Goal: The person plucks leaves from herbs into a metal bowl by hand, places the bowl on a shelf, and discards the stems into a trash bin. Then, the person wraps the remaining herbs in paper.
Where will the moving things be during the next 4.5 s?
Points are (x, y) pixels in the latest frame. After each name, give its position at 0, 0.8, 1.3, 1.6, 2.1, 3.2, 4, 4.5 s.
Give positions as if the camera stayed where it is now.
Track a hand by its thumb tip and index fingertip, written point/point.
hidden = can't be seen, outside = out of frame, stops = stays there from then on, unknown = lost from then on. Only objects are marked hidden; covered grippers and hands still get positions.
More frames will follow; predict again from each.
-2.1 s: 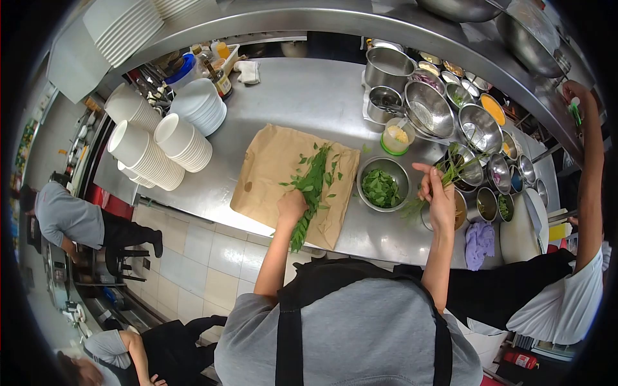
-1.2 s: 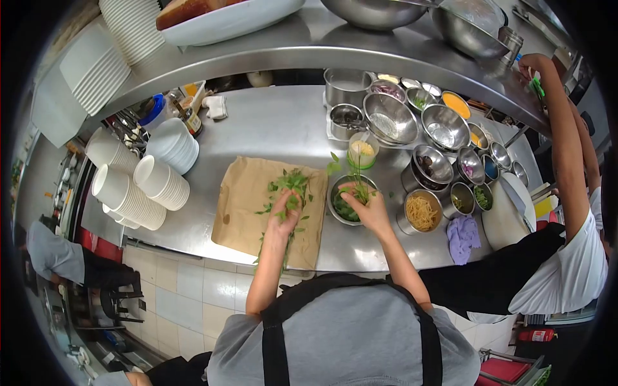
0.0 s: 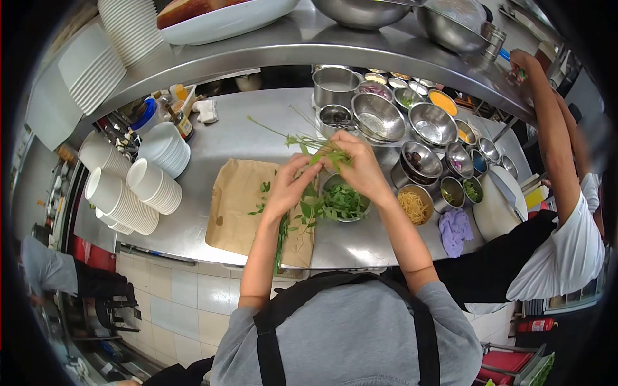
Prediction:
handful of thin herb stems: (323, 149) (401, 125) (421, 130) (448, 143) (412, 174) (423, 142) (472, 175) (469, 175)
left hand: (316, 167)/(321, 164) (353, 191)/(354, 189) (347, 196)/(348, 194) (346, 200)/(352, 191) (337, 185)/(338, 184) (355, 187)/(356, 185) (350, 197)/(358, 184) (350, 201)/(355, 196)
right hand: (326, 159)/(324, 152) (408, 133)/(410, 126) (416, 129)/(420, 127) (435, 137)/(433, 134) (389, 167)/(389, 159) (404, 136)/(409, 151) (446, 160)/(448, 171) (444, 163)/(443, 170)

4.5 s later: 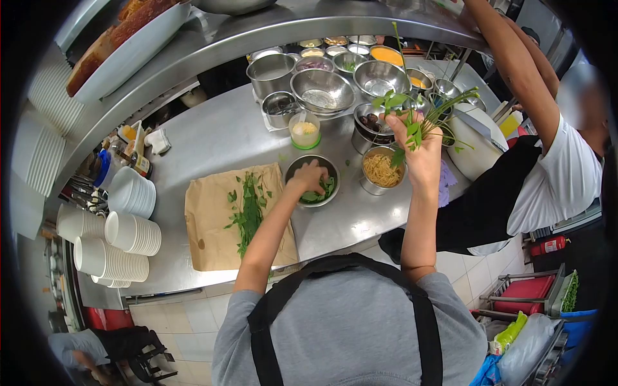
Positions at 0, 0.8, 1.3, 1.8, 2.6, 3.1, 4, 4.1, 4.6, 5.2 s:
small metal bowl of green leaves: (312, 180) (313, 181) (350, 120) (406, 54) hidden hidden hidden hidden hidden hidden
handful of thin herb stems: (423, 124) (443, 139) (474, 181) (486, 218) (484, 223) (484, 225) (463, 283) (466, 301) (470, 351) (460, 349)
left hand: (316, 184)/(320, 178) (291, 180)/(286, 168) (320, 112)/(320, 105) (391, 51)/(387, 51) (402, 37)/(403, 39) (414, 39)/(415, 41) (458, 301)/(450, 311) (464, 320)/(456, 327) (473, 365)/(472, 367) (472, 356)/(464, 354)
right hand: (390, 119)/(392, 126) (434, 129)/(421, 138) (475, 170)/(464, 174) (498, 206)/(489, 208) (492, 200)/(484, 203) (494, 201)/(486, 207) (494, 308)/(491, 304) (495, 324)/(492, 320) (486, 370)/(486, 364) (472, 368)/(470, 366)

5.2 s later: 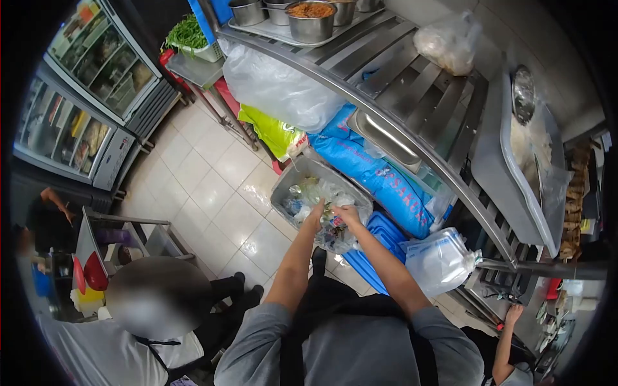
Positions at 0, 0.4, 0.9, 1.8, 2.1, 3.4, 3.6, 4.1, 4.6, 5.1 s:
handful of thin herb stems: (318, 195) (304, 195) (304, 195) hidden hidden hidden hidden hidden hidden hidden
left hand: (319, 198)/(320, 205) (319, 195)/(331, 193) (328, 329)/(320, 318) outside outside outside outside outside outside outside
right hand: (335, 207)/(332, 210) (317, 223)/(321, 205) (323, 296)/(314, 288) outside outside outside outside outside outside outside

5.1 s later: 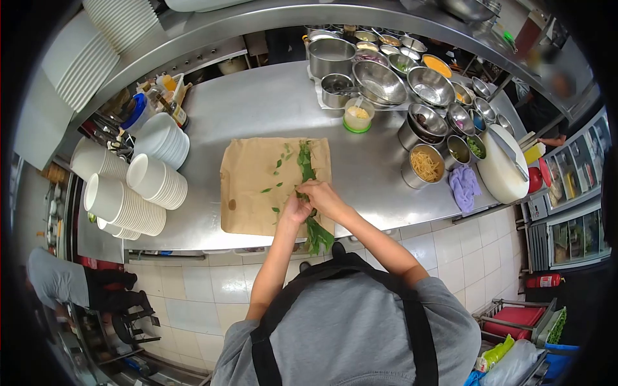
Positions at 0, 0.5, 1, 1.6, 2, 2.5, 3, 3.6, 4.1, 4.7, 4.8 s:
bunch of leafy green herbs: (311, 197) (311, 197) (317, 196) (312, 218) (310, 240) (301, 243) (294, 248) (286, 253) (265, 248) hidden hidden
brown wrapping paper: (275, 187) (275, 187) (279, 187) (275, 189) (273, 188) (269, 188) (271, 185) (269, 188) (262, 187) (267, 189) (267, 189)
left hand: (296, 184)/(306, 182) (289, 178)/(295, 176) (322, 175)/(303, 162) (325, 189)/(309, 182) (316, 198)/(311, 195) (321, 194)/(316, 195) (305, 206)/(299, 206) (308, 226)/(299, 217) (277, 210)/(271, 209) (279, 219)/(269, 212) (275, 216)/(268, 211)
right hand: (306, 194)/(299, 190) (325, 184)/(317, 180) (345, 185)/(346, 179) (343, 186)/(334, 183) (337, 178)/(324, 177) (325, 178)/(319, 178) (317, 180)/(313, 175) (327, 178)/(315, 174) (303, 175)/(297, 168) (307, 171)/(303, 168) (305, 170)/(301, 165)

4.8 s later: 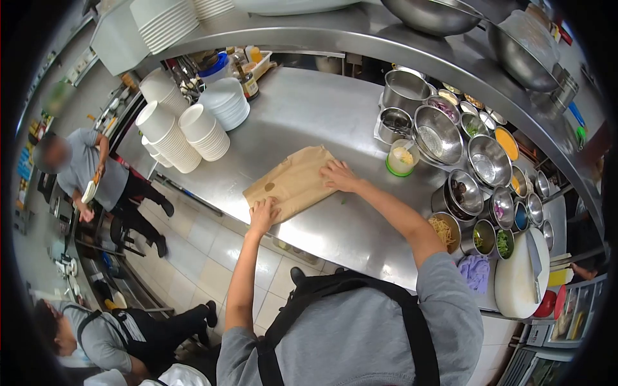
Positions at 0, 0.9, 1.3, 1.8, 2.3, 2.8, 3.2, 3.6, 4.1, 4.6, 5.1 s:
brown wrapping paper: (293, 185) (295, 186) (297, 186) (302, 192) (302, 201) (301, 201) (300, 203) (301, 197) (301, 192) (301, 190) (303, 186)
left hand: (279, 210)/(276, 202) (269, 201)/(267, 196) (279, 201)/(276, 194) (294, 199)/(297, 189) (301, 213)/(302, 200) (304, 214)/(307, 201) (306, 207)/(309, 197) (306, 196)/(306, 186) (306, 201)/(305, 191) (300, 198)/(305, 184) (299, 195)/(305, 185)
right hand: (326, 184)/(324, 179) (324, 188)/(324, 179) (325, 184)/(326, 177) (321, 191)/(324, 188) (309, 192)/(313, 192) (318, 178)/(320, 178) (319, 180)/(321, 180) (318, 198)/(319, 197) (321, 184)/(322, 182) (325, 175)/(324, 176) (315, 196)/(315, 194)

